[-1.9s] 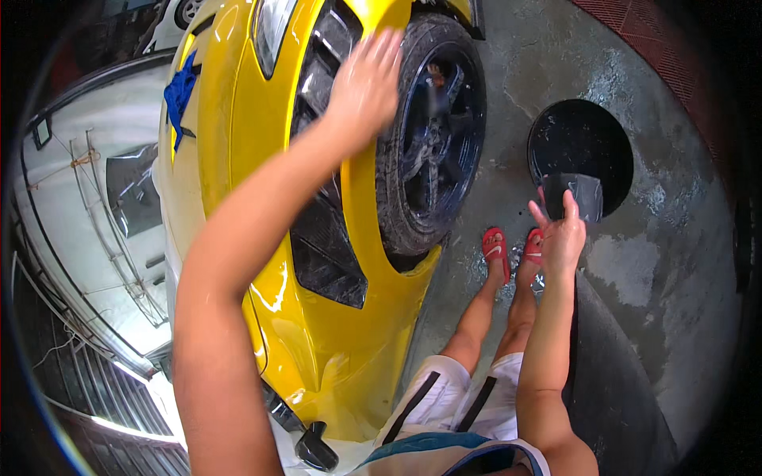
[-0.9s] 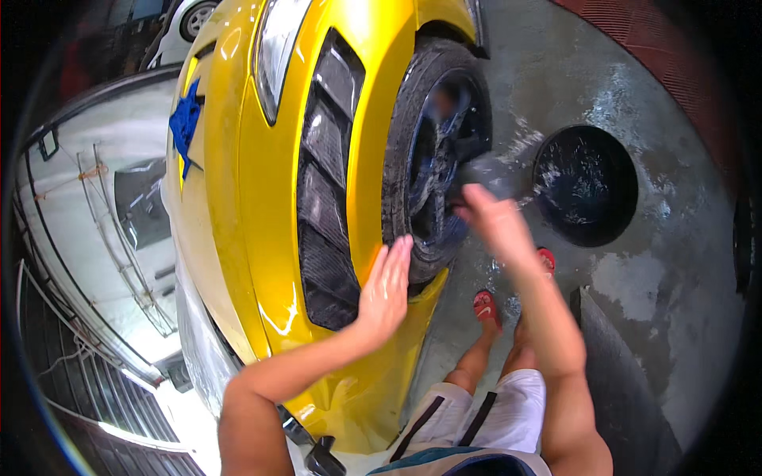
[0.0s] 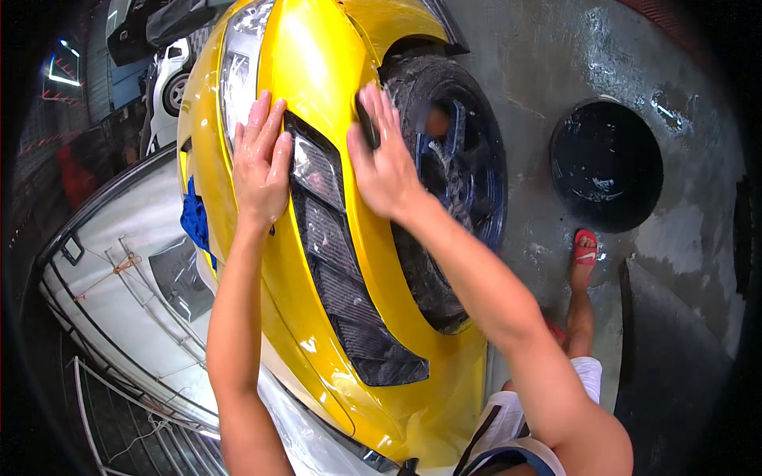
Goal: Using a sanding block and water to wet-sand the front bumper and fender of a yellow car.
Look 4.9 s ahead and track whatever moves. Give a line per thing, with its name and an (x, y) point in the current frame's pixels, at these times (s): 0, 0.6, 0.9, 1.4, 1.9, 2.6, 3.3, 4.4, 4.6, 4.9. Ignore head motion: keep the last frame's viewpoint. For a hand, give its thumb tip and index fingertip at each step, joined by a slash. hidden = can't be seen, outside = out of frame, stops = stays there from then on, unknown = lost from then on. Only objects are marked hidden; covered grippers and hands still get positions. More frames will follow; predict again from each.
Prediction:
dark gray sandpaper sheet: (368, 123) (378, 110) (360, 126) (338, 194) (348, 74) (347, 88) (352, 125) (435, 172) (313, 129) (470, 93)
left hand: (287, 138)/(283, 104) (287, 147)/(285, 112) (287, 150)/(284, 114) (279, 151)/(276, 116) (285, 144)/(282, 110) (283, 144)/(279, 110) (293, 157)/(288, 121) (428, 247)/(427, 210) (388, 130)/(388, 94) outside
right hand: (345, 139)/(367, 89) (350, 139)/(383, 101) (341, 145)/(386, 104) (335, 221)/(356, 152) (324, 104)/(356, 57) (325, 105)/(370, 73) (334, 141)/(356, 97) (425, 198)/(427, 206) (318, 133)/(344, 119) (449, 104)/(446, 96)

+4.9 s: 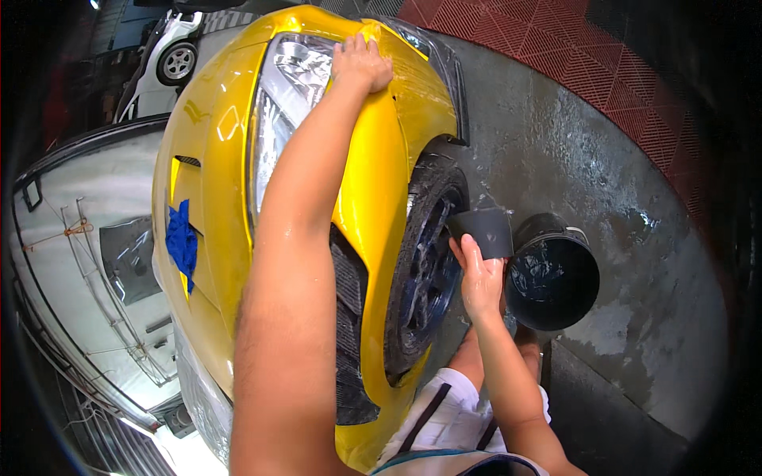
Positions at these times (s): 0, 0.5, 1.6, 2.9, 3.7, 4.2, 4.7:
dark gray sandpaper sheet: (482, 233) (561, 279) (405, 371) (416, 375) (411, 379) (412, 381) (412, 367)
left hand: (392, 69)/(376, 44) (407, 134)/(401, 105) (392, 290)/(395, 263) (333, 304)/(317, 272) (338, 314)/(325, 286) (338, 317)/(322, 289) (340, 322)/(324, 296)
right hand: (464, 239)/(462, 226) (548, 272)/(544, 269) (388, 387)/(384, 371) (386, 369)/(393, 367) (383, 370)/(391, 368) (383, 366)/(394, 365) (382, 355)/(391, 356)

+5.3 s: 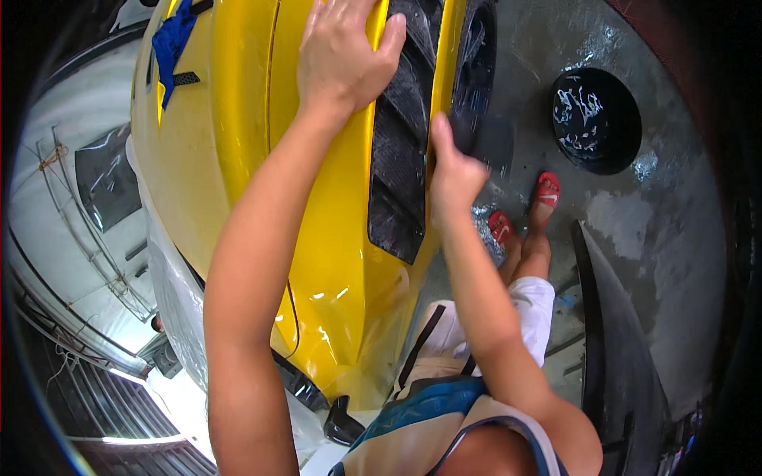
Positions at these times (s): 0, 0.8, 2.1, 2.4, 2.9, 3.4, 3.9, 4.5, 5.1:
dark gray sandpaper sheet: (482, 143) (485, 89) (475, 103) (481, 94) (485, 56) outside outside (472, 66) (471, 62)
left hand: (402, 14)/outside (393, 19)/outside (389, 22)/outside (395, 19)/outside (393, 24)/outside (386, 36)/(370, 6) unknown
right hand: (438, 121)/(442, 131) (438, 68)/(447, 78) (447, 69)/(443, 101) (456, 63)/(463, 74) (445, 32)/(458, 44) outside/(444, 12) outside/(451, 5) (431, 56)/(437, 64) (428, 56)/(434, 65)

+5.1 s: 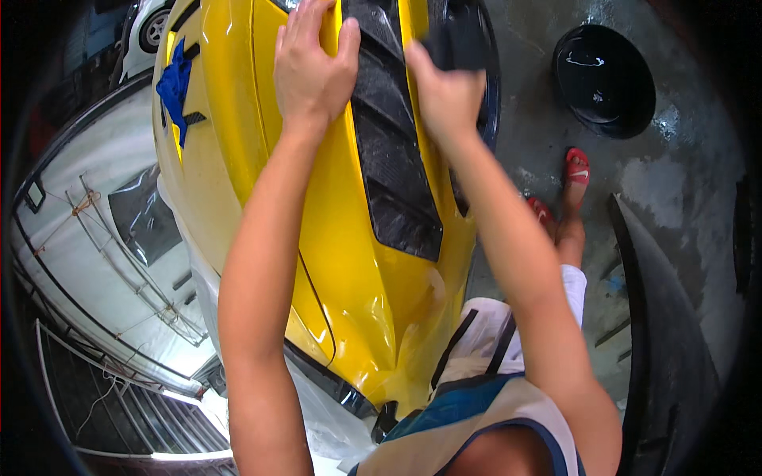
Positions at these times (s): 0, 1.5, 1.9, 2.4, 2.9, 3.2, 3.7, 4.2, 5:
dark gray sandpaper sheet: (456, 45) (486, 194) (489, 197) (481, 223) (477, 165) (478, 139) (479, 139) (476, 39) (614, 95)
left hand: (356, 22)/outside (362, 5)/outside (348, 1)/outside (348, 2)/outside (345, 2)/outside (352, 7)/outside (357, 14)/outside (362, 22)/(333, 2) (359, 58)/(331, 15)
right hand: (410, 49)/(422, 57) (447, 175)/(454, 166) (445, 191)/(446, 194) (448, 216)/(452, 214) (437, 172)/(443, 171) (435, 135)/(442, 140) (428, 120)/(436, 124) (424, 44)/(436, 54) (617, 98)/(616, 103)

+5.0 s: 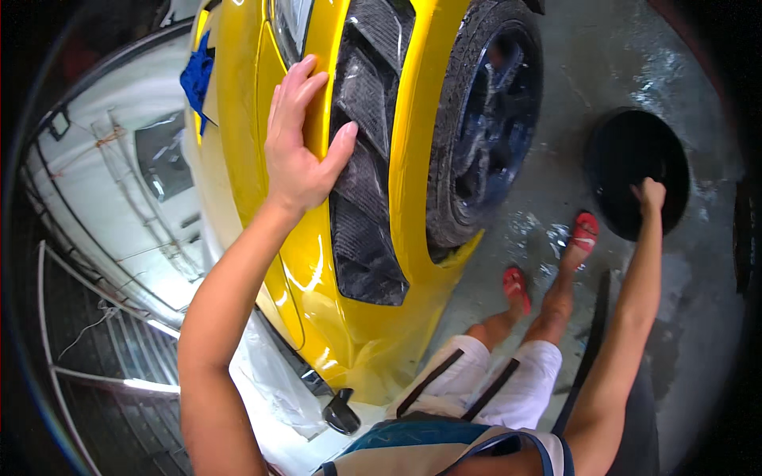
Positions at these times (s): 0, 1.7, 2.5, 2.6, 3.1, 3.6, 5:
dark gray sandpaper sheet: (643, 174) (608, 189) (475, 304) (483, 304) (469, 318) (368, 294) (389, 310)
left hand: (350, 126)/(326, 76) (451, 325)/(448, 313) (360, 235)/(363, 214) (355, 236)/(358, 218) (381, 315)/(391, 301) (301, 236)/(300, 213) (298, 236)/(296, 215)
right hand: (645, 179)/(643, 183) (626, 178)/(619, 179) (480, 307)/(461, 280) (487, 308)/(472, 282) (455, 316)/(453, 300) (365, 299)/(367, 282) (375, 313)/(386, 298)

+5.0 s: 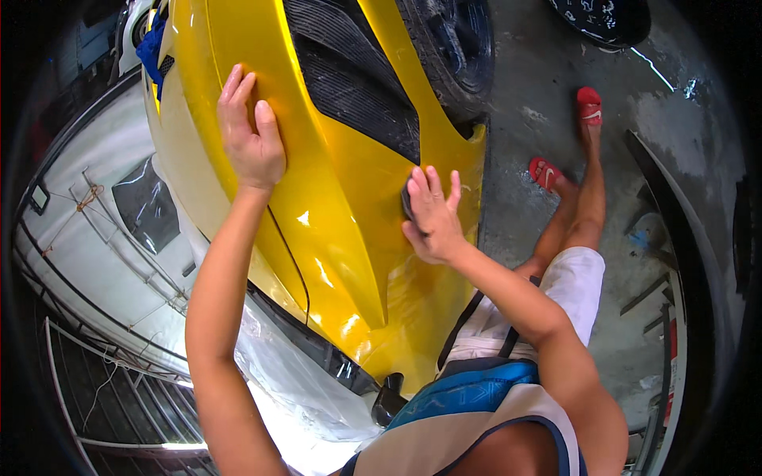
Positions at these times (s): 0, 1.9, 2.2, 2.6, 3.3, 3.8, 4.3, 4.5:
dark gray sandpaper sheet: (412, 200) (418, 189) (429, 173) (462, 168) (444, 152) outside (593, 47) (592, 18)
left hand: (259, 101)/(254, 72) (255, 109)/(247, 79) (250, 109)/(244, 80) (247, 110)/(240, 80) (255, 118)/(245, 88) (272, 148)/(258, 114) (276, 151)/(261, 116) (284, 136)/(268, 101)
right hand: (397, 222)/(400, 171) (400, 193)/(417, 145) (411, 184)/(431, 142) (434, 167)/(448, 135) (430, 159)/(432, 124) (595, 8)/(603, 21) (594, 40)/(589, 41) (600, 21)/(592, 19)

